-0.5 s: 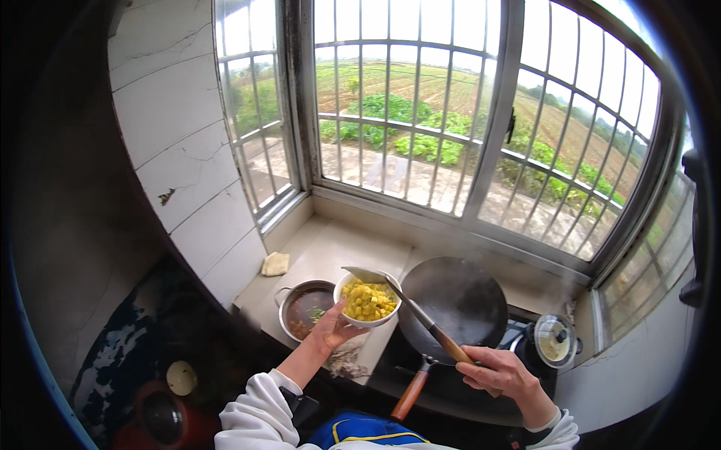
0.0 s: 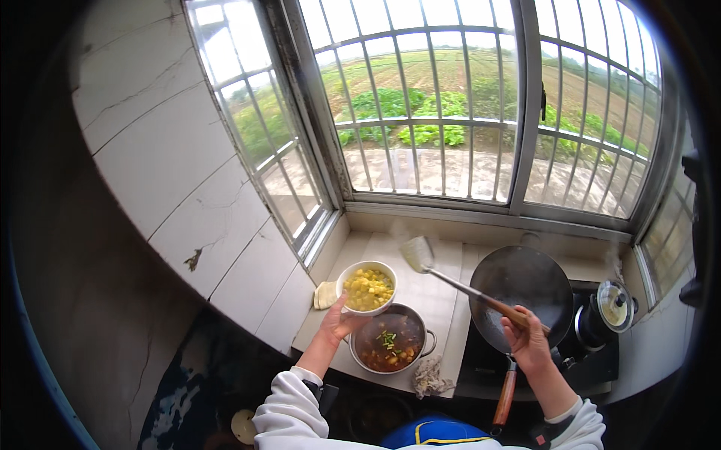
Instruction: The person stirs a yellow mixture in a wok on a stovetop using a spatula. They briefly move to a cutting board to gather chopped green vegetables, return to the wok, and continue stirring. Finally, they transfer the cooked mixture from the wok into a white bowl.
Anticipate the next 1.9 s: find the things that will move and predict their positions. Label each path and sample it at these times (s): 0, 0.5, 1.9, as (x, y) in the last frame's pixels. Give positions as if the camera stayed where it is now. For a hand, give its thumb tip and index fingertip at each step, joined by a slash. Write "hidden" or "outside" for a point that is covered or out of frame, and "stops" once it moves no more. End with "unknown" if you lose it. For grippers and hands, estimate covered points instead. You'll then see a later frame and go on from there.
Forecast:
white bowl of yellow food: (367, 289) (364, 285) (566, 342)
metal spatula with wooden handle: (471, 291) (560, 310) (616, 342)
left hand: (343, 290)/(355, 292) (348, 287)/(357, 288) outside
right hand: (533, 312)/(518, 307) (599, 342)/(594, 337) unknown

